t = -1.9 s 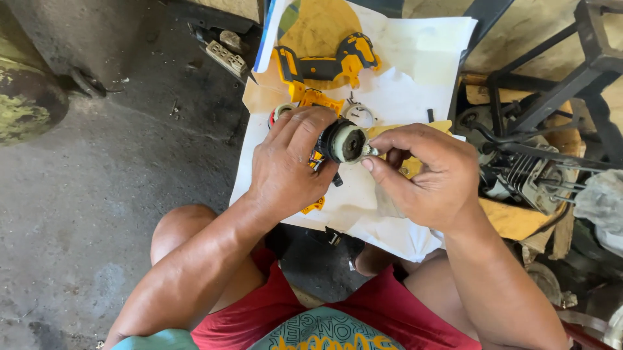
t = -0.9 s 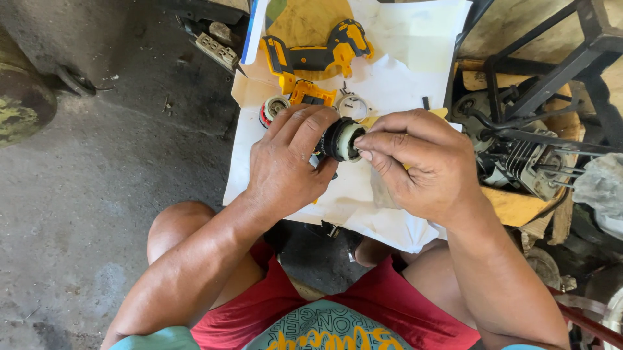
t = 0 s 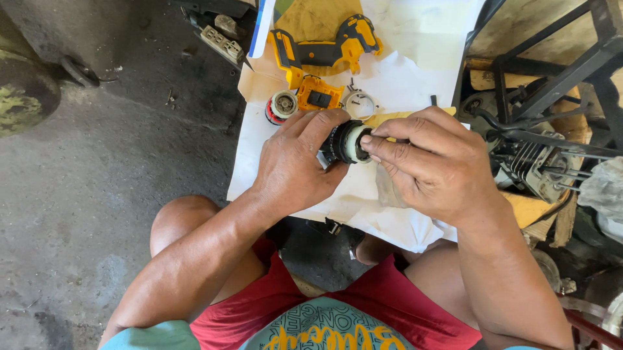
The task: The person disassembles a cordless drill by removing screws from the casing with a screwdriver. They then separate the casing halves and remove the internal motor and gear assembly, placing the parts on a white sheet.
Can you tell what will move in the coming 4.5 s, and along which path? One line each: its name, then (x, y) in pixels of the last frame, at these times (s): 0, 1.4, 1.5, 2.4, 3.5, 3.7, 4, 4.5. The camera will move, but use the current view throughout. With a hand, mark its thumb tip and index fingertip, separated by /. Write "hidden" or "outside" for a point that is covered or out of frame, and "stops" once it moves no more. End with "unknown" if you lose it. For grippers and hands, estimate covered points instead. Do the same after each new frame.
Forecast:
black drill gearbox and chuck assembly: (346, 143) (353, 153) (358, 153) (403, 177) (457, 135) (453, 116) (466, 115) (534, 111)
small metal gear carrier: hidden (375, 157) (369, 159) (405, 183) (461, 134) (453, 116) (466, 113) (546, 109)
left hand: (340, 159)/(345, 117) (350, 169)/(356, 128) (350, 170)/(359, 124) (386, 185)/(392, 153) (286, 92)/(274, 71) (359, 118)/(350, 94) (361, 116)/(353, 92) (365, 109)/(375, 100)
right hand: (372, 147)/(365, 143) (386, 163)/(384, 147) (397, 167)/(401, 136) (382, 202)/(402, 140) (430, 157)/(466, 108) (425, 137)/(465, 90) (439, 133)/(480, 95) (492, 128)/(548, 97)

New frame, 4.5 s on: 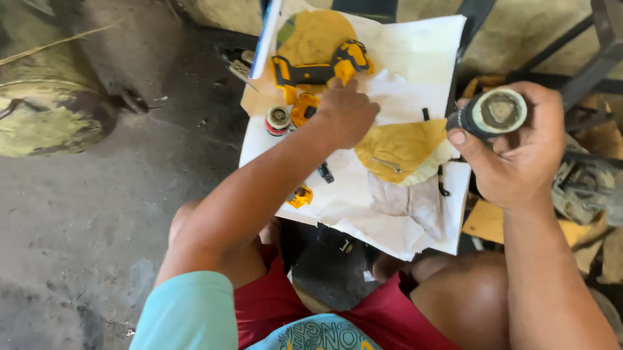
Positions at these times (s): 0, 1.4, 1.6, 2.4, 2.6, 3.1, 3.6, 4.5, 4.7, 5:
black drill gearbox and chuck assembly: (490, 113) (379, 136) (384, 139) (397, 153) (401, 152) (394, 150) (396, 141) (400, 139) (402, 135) (392, 133)
small metal gear carrier: (500, 110) (375, 134) (380, 137) hidden hidden hidden (386, 135) (396, 128) (397, 128) (386, 126)
metal mounting ring plate: hidden (372, 133) (381, 139) (380, 140) (381, 141) (384, 142) (391, 137) (398, 133) (401, 132) (391, 130)
left hand: (355, 123)/(366, 115) (368, 162)/(356, 119) (377, 170)/(367, 120) (371, 174)/(385, 116) (365, 172)/(381, 119) (374, 170)/(378, 118) (349, 144)/(366, 112) (269, 90)/(261, 64) (253, 117)/(238, 100) (263, 145)/(267, 101)
right hand: (453, 131)/(502, 98) (366, 160)/(398, 120) (373, 162)/(405, 129) (375, 164)/(401, 122) (370, 163)/(405, 128) (371, 169)/(404, 120) (392, 171)/(417, 110) (410, 151)/(402, 110) (413, 148)/(408, 108) (401, 145)/(398, 106)

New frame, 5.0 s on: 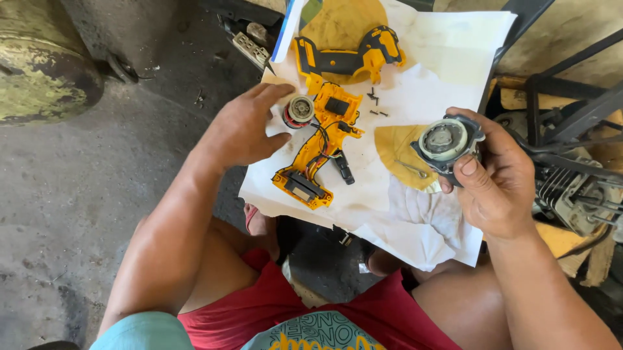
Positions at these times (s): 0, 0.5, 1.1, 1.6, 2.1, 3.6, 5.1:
black drill gearbox and chuck assembly: (448, 147) (422, 146) (395, 156) (414, 155) (406, 156) (410, 158) (428, 143)
small metal gear carrier: (442, 138) (414, 140) (375, 152) (391, 149) (383, 151) (386, 154) (430, 122)
metal mounting ring plate: (447, 144) (420, 145) (383, 154) (400, 152) (392, 154) (395, 157) (429, 133)
drill motor with red band and white gear housing: (298, 112) (295, 112) (308, 126) (333, 129) (349, 137) (357, 140) (350, 139)
left hand: (287, 140)/(294, 90) (298, 127)/(295, 96) (322, 148)/(324, 116) (326, 153)/(345, 117) (343, 136)/(360, 127) (355, 145)/(372, 131) (350, 142)/(362, 133)
right hand: (463, 165)/(455, 115) (432, 165)/(433, 116) (391, 174)/(395, 123) (404, 174)/(409, 123) (394, 177)/(401, 124) (396, 180)/(408, 127) (476, 143)/(411, 109)

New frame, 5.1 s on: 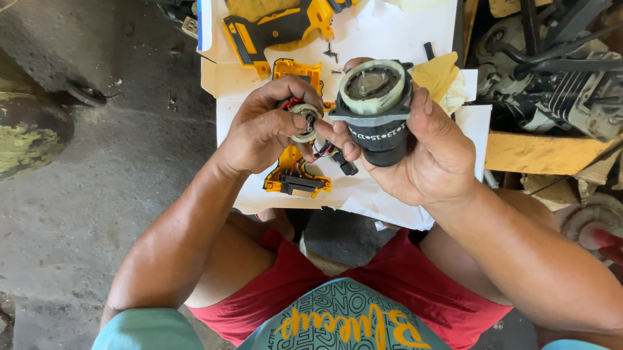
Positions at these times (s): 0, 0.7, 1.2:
black drill gearbox and chuck assembly: (376, 109) (381, 111) (358, 133)
small metal gear carrier: (372, 84) (376, 87) (333, 135)
metal mounting ring plate: (373, 96) (377, 99) (344, 136)
left hand: (304, 122)/(315, 108) (300, 119)/(315, 113) (292, 115)/(315, 109)
right hand: (424, 99)/(352, 71) (424, 112)/(360, 75) (350, 162)/(352, 97)

